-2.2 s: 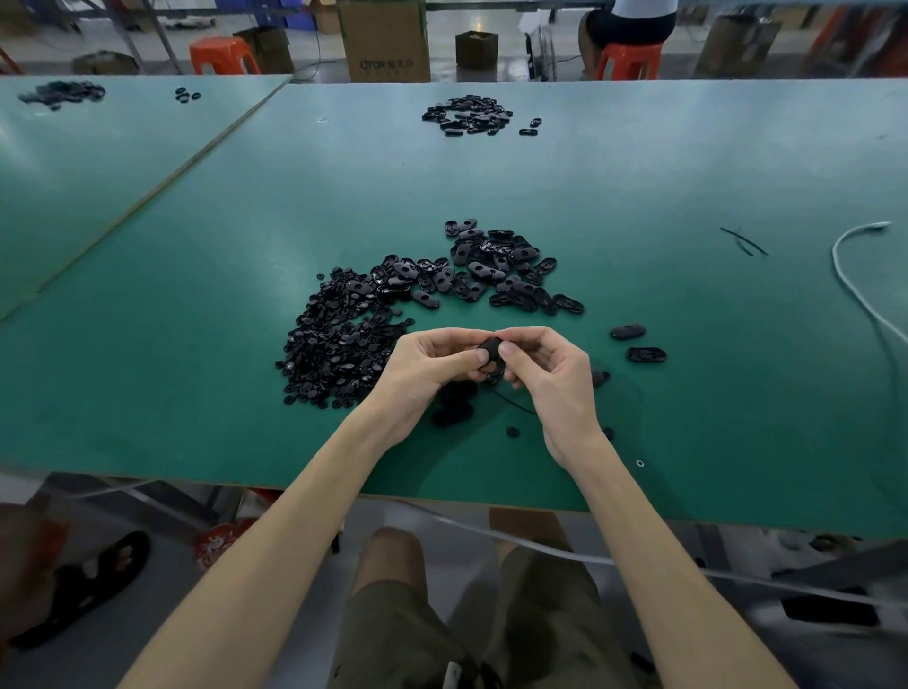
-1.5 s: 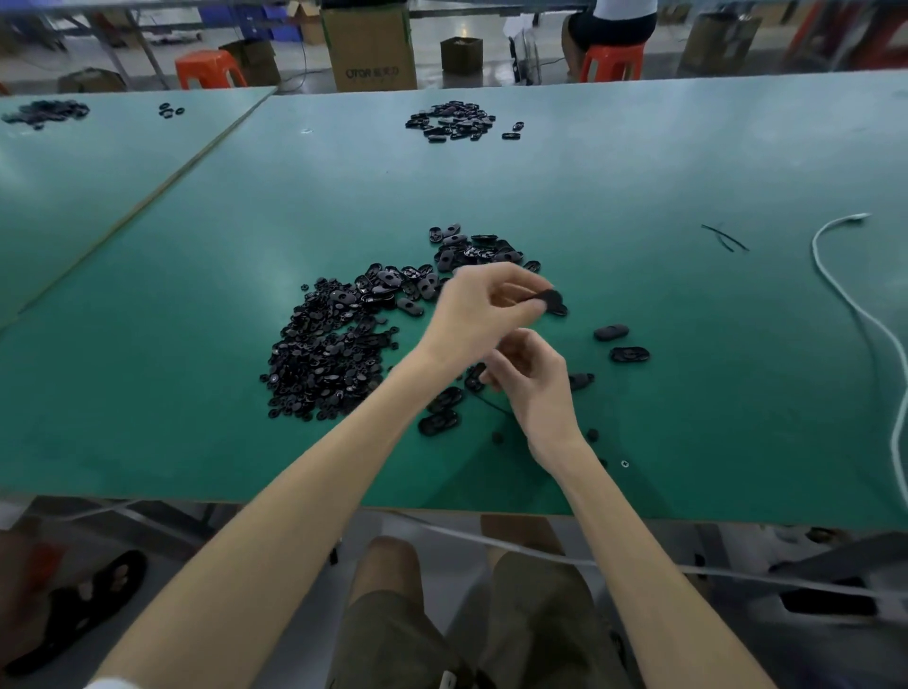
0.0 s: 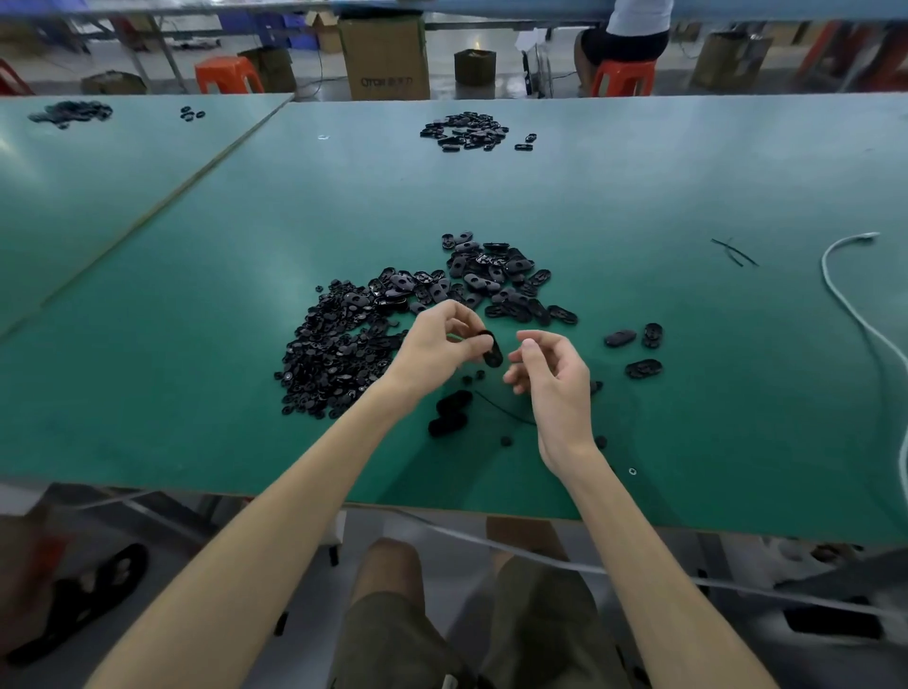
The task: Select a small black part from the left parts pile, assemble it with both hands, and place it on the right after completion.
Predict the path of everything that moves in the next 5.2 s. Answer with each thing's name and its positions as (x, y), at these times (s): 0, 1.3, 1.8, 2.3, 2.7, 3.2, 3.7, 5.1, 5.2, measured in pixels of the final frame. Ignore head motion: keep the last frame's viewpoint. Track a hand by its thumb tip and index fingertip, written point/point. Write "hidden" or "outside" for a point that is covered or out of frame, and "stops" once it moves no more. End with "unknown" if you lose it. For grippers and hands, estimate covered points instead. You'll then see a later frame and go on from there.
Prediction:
left hand: (486, 341)/(476, 333) (472, 341)/(480, 341) (457, 341)/(465, 337) (458, 344)/(465, 340) (463, 346)/(469, 340) (470, 350)/(471, 342) (475, 349)/(474, 343) (482, 368)/(477, 354) (483, 366)/(476, 354)
right hand: (529, 344)/(518, 340) (491, 354)/(497, 350) (501, 359)/(498, 344) (503, 354)/(496, 342) (501, 347)/(499, 351) stops

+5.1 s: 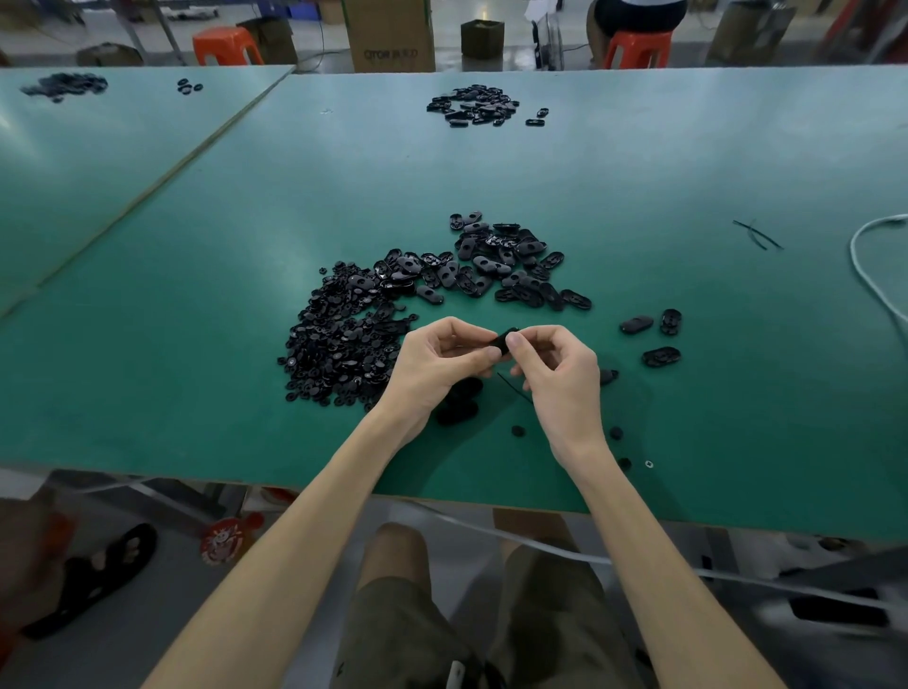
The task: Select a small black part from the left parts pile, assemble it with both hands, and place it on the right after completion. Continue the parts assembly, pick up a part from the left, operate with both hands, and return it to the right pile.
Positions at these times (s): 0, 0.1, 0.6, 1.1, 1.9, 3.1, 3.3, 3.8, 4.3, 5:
black oval plastic shell: (505, 341) (505, 340) (507, 342) (507, 341) (498, 341) (487, 348) (500, 342) (529, 307) (646, 328) (618, 341)
left hand: (497, 357)/(491, 342) (498, 355)/(490, 342) (503, 354)/(495, 341) (501, 354)/(492, 344) (490, 351)/(481, 341) (484, 355)/(484, 343) (491, 351)/(490, 338) (521, 316)/(520, 299) (633, 317)/(636, 307) (498, 345)/(506, 333)
right hand: (514, 336)/(515, 343) (515, 334)/(516, 343) (517, 332)/(517, 342) (511, 339)/(514, 351) (510, 347)/(505, 335) (501, 356)/(500, 348) (509, 349)/(510, 340) (525, 340)/(526, 326) (525, 364)/(529, 362) (564, 337)/(571, 310)

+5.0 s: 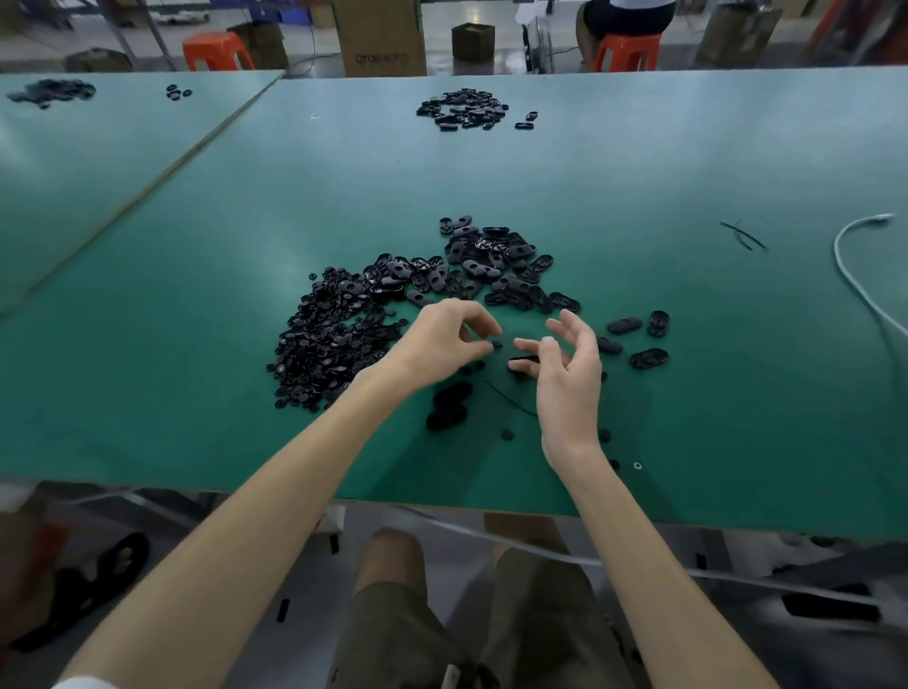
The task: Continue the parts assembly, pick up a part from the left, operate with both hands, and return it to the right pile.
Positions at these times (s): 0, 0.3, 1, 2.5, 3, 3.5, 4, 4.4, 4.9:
black oval plastic shell: (524, 365) (527, 366) (498, 340) (498, 340) (495, 338) (486, 342) (481, 348) (479, 346) (488, 348)
left hand: (488, 349)/(496, 337) (528, 362)/(519, 347) (459, 329)/(463, 328) (471, 330)/(473, 325) (475, 341)/(475, 339) (471, 348)/(467, 341) (471, 349)/(469, 343) (482, 352)/(468, 330) (482, 356)/(485, 342)
right hand: (553, 340)/(560, 313) (559, 344)/(549, 323) (515, 341)/(512, 336) (515, 341)/(514, 337) (503, 346)/(509, 344) (489, 351)/(498, 349) (482, 357)/(490, 355) (492, 354)/(494, 351) (501, 349)/(500, 343)

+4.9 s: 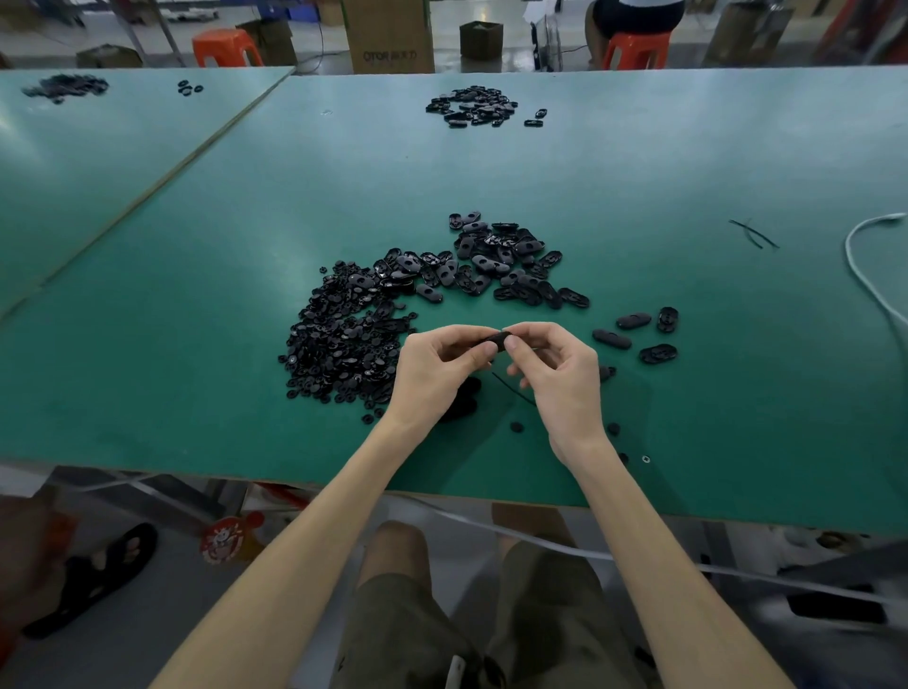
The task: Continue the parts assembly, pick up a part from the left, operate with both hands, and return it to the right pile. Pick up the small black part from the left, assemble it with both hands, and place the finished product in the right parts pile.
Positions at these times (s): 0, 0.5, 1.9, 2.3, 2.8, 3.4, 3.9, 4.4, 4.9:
black oval plastic shell: (498, 341) (495, 342) (563, 295) (604, 315) (654, 338) stops
black oval plastic shell: (428, 293) (428, 293) (428, 293) (428, 293) (434, 301) (442, 310) (506, 331) (506, 331) (513, 329)
left hand: (492, 349)/(494, 335) (490, 350)/(495, 331) (541, 304)/(549, 290) (639, 323)/(648, 303) (453, 291)/(465, 266) (439, 313)/(437, 306) (473, 317)/(477, 316) (439, 337)/(435, 335) (478, 316)/(475, 325)
right hand: (510, 343)/(509, 337) (506, 345)/(507, 340) (511, 349)/(511, 343) (564, 337)/(535, 332) (512, 346)/(515, 333) (515, 345)/(517, 333) (515, 340)/(514, 335) (516, 340)/(515, 336) (520, 334)/(520, 334)

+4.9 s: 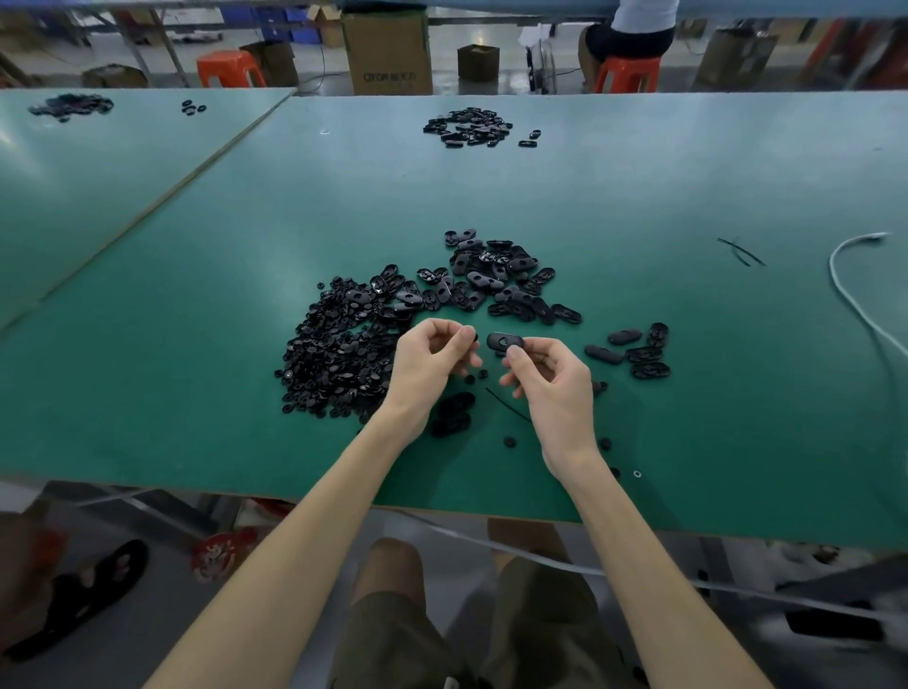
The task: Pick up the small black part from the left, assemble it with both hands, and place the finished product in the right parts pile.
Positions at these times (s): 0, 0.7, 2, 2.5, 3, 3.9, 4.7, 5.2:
left hand: (471, 331)/(469, 339) (477, 345)/(483, 330) (482, 352)/(480, 339) (488, 355)/(485, 344) (486, 352)/(483, 344) (487, 359)/(478, 350) (486, 350)/(488, 332) (486, 355)/(492, 328)
right hand: (512, 348)/(513, 348) (507, 352)/(509, 348) (508, 354)/(510, 351) (506, 354)/(508, 352) (500, 355)/(504, 356) (499, 361)/(502, 359) (486, 367)/(495, 374) (503, 351)/(509, 350)

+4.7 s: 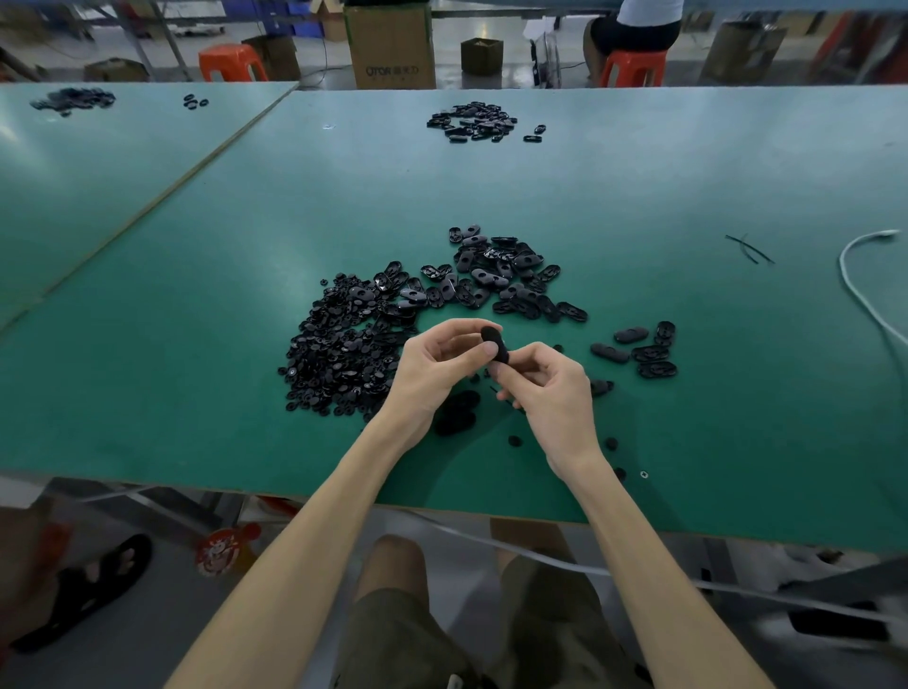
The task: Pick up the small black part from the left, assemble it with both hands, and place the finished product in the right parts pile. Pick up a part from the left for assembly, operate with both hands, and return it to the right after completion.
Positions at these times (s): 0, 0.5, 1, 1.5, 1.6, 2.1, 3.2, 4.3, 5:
black oval plastic shell: (494, 344) (498, 344) (500, 346) (497, 351) (496, 351) (500, 349) (645, 347) stops
black oval plastic shell: hidden hidden hidden hidden hidden hidden hidden (412, 299) (423, 314)
left hand: (492, 349)/(494, 330) (491, 353)/(498, 326) (497, 356)/(502, 338) (493, 359)/(501, 343) (491, 359)/(500, 345) (494, 358)/(499, 340) (600, 314)/(618, 312) (419, 311)/(415, 306) (429, 315)/(424, 317)
right hand: (491, 366)/(500, 373) (509, 350)/(514, 348) (508, 354)/(511, 358) (502, 358)/(510, 358) (501, 359)/(509, 360) (507, 356)/(513, 357) (521, 365)/(515, 369) (506, 360)/(506, 353) (507, 360)/(509, 353)

